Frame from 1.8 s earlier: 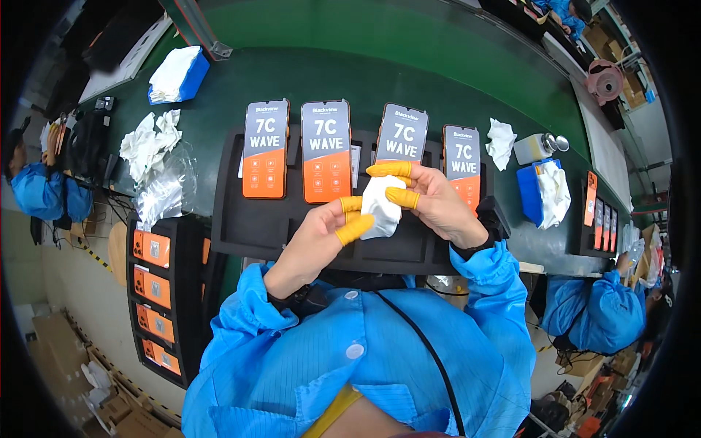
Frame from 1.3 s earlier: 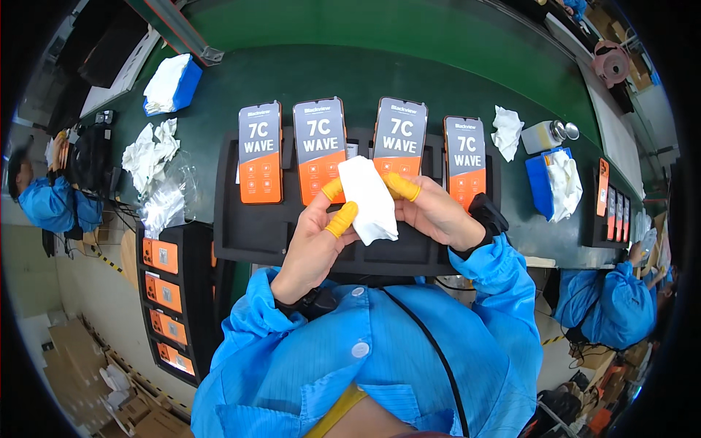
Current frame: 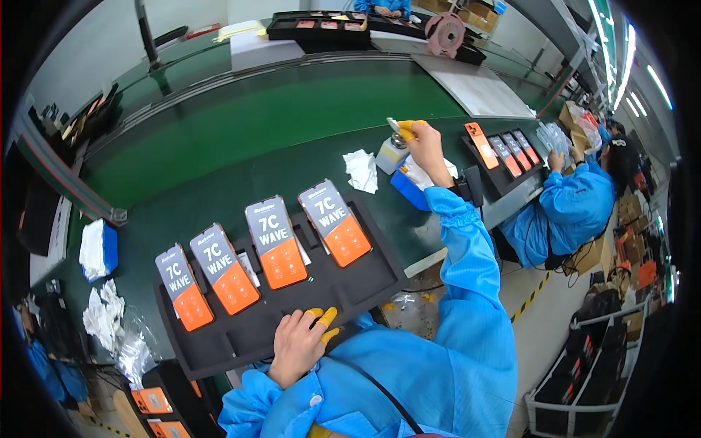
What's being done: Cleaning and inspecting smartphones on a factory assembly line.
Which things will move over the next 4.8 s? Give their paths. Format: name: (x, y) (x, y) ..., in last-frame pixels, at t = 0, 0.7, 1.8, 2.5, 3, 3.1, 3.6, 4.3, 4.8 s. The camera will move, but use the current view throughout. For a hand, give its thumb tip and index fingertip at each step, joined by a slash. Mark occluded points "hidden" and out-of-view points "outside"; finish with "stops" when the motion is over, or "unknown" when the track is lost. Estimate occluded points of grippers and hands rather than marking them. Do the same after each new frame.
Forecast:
white cleaning wipe: (394, 126) (388, 132) (296, 198) (290, 197) (309, 275) (303, 235) (317, 269) (285, 207) (305, 283)
left hand: (322, 336)/(326, 324) (284, 337)/(284, 316) (325, 313)/(314, 302) (327, 309)/(315, 303) (327, 309)/(317, 304) (328, 308)/(317, 303) (331, 308)/(319, 303) (330, 305)/(320, 301) (325, 310)/(315, 308)
right hand: (409, 136)/(402, 124) (398, 136)/(399, 133) (311, 201)/(310, 192) (309, 203)/(304, 196) (337, 271)/(325, 267) (329, 238)/(320, 234) (332, 269)/(327, 263) (303, 208)/(295, 202) (330, 272)/(315, 271)

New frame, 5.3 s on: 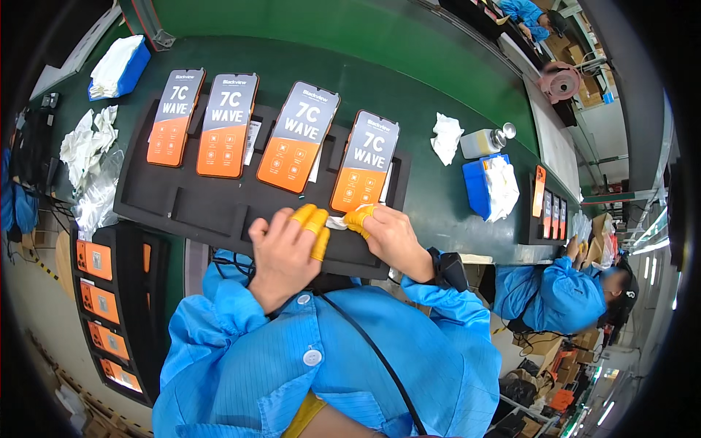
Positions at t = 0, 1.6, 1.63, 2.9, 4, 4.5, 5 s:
white cleaning wipe: (337, 222) (290, 196) (288, 195) (276, 165) (223, 88) (228, 90) (217, 142)
left hand: (317, 233)/(316, 215) (300, 253)/(295, 230) (300, 253)/(295, 231) (303, 252)/(295, 244) (242, 235)/(235, 215) (247, 240)/(237, 227) (249, 239)/(239, 232)
right hand: (367, 231)/(355, 221) (316, 193)/(310, 183) (314, 204)/(307, 195) (298, 169)/(293, 161) (242, 94)/(243, 85) (252, 106)/(245, 96) (239, 141)/(234, 134)

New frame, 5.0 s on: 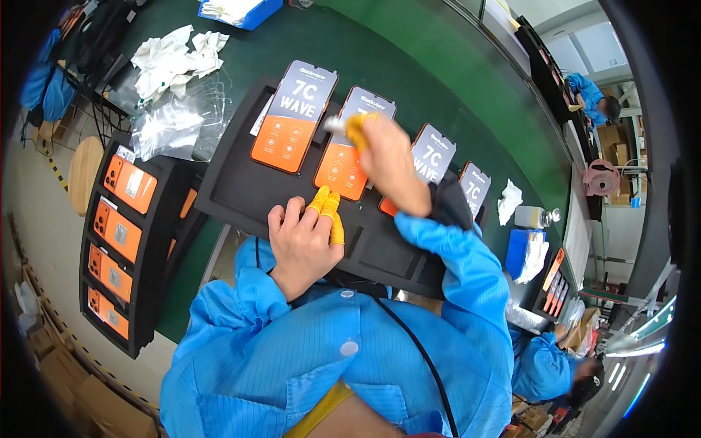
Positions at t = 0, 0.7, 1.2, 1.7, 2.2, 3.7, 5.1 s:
white cleaning wipe: (335, 126) (311, 174) (335, 203) (373, 130) (280, 145) (282, 76) (262, 139)
left hand: (330, 229)/(324, 219) (331, 223)/(327, 206) (322, 219)/(316, 182) (256, 189)/(244, 159) (287, 222)/(281, 214) (292, 217)/(280, 202) (289, 215)/(278, 205)
right hand: (357, 136)/(356, 127) (332, 174)/(331, 163) (363, 205)/(351, 195) (386, 141)/(387, 130) (303, 161)/(300, 151) (303, 89)/(298, 79) (288, 144)/(283, 134)

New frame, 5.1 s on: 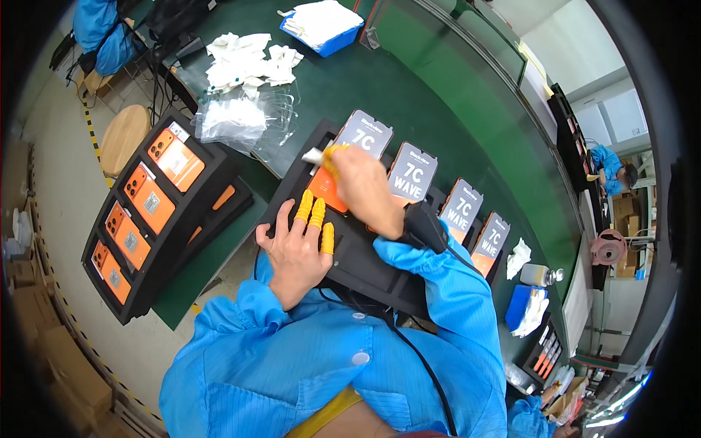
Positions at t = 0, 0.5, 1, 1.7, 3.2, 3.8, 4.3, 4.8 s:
white cleaning wipe: (314, 157) (313, 204) (413, 232) (494, 297) (489, 291) (514, 254) (519, 261) (519, 261)
left hand: (322, 231)/(314, 220) (316, 234)/(309, 220) (313, 225)/(308, 209) (329, 203)/(332, 190) (405, 287)/(416, 278) (442, 234)/(435, 222) (432, 235)/(431, 221) (423, 220)/(438, 197)
right hand: (336, 167)/(334, 157) (337, 216)/(331, 205) (425, 243)/(426, 232) (501, 300)/(505, 293) (494, 297)/(497, 289) (511, 264)/(517, 262) (475, 255)/(492, 245) (470, 268)/(488, 261)

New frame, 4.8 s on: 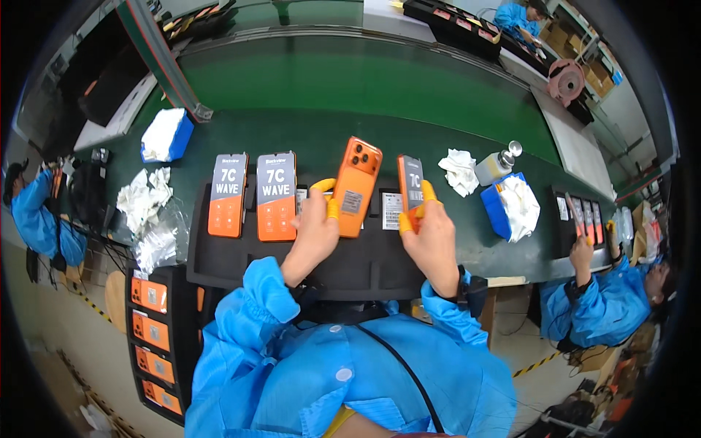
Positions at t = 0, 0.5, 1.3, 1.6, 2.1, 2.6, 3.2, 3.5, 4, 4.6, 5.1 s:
orange smartphone: (354, 187) (311, 179) (340, 196) stops
orange smartphone: (277, 196) (277, 196) (277, 196) (277, 196) (289, 192) (310, 183) (282, 195) stops
orange smartphone: (228, 195) (228, 195) (228, 195) (228, 195) (232, 195) (204, 191) (225, 191) stops
left hand: (328, 215)/(328, 186) (295, 201)/(292, 185) (312, 222)/(303, 195) (230, 222)/(215, 204) (249, 225)/(227, 203) (192, 210)/(192, 195) (207, 231)/(196, 207) (223, 236)/(200, 205) (211, 241)/(201, 216) (368, 291)/(372, 275) (396, 277)/(391, 256)
right hand: (410, 219)/(423, 199) (441, 209)/(444, 191) (423, 213)/(432, 193) (357, 221)/(356, 203) (276, 214)/(282, 182) (332, 193)/(329, 174) (312, 204)/(307, 182) (342, 235)/(329, 200) (347, 235)/(347, 202) (385, 250)/(394, 241) (408, 234)/(402, 226)

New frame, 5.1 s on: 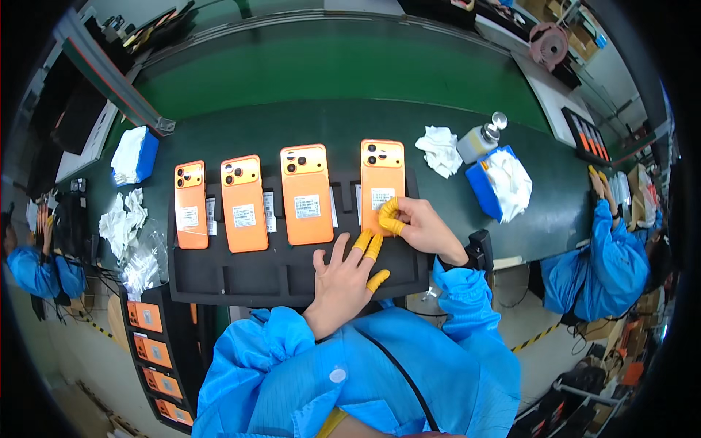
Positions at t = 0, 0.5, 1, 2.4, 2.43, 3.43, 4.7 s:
clear plastic film: (383, 200) (514, 152) hidden hidden hidden hidden hidden
clear plastic film: hidden hidden hidden (314, 199) (313, 199) (326, 186) (279, 166)
left hand: (377, 273)/(370, 252) (387, 272)/(380, 253) (334, 292)/(329, 286) (327, 281)/(319, 275) (327, 280)/(320, 275) (324, 273)/(314, 269) (329, 278)/(321, 261)
right hand: (386, 225)/(379, 218) (501, 171)/(503, 155) (309, 247)/(313, 233) (314, 241)/(305, 237) (312, 240)/(303, 236) (325, 225)/(317, 218) (280, 209)/(275, 197)

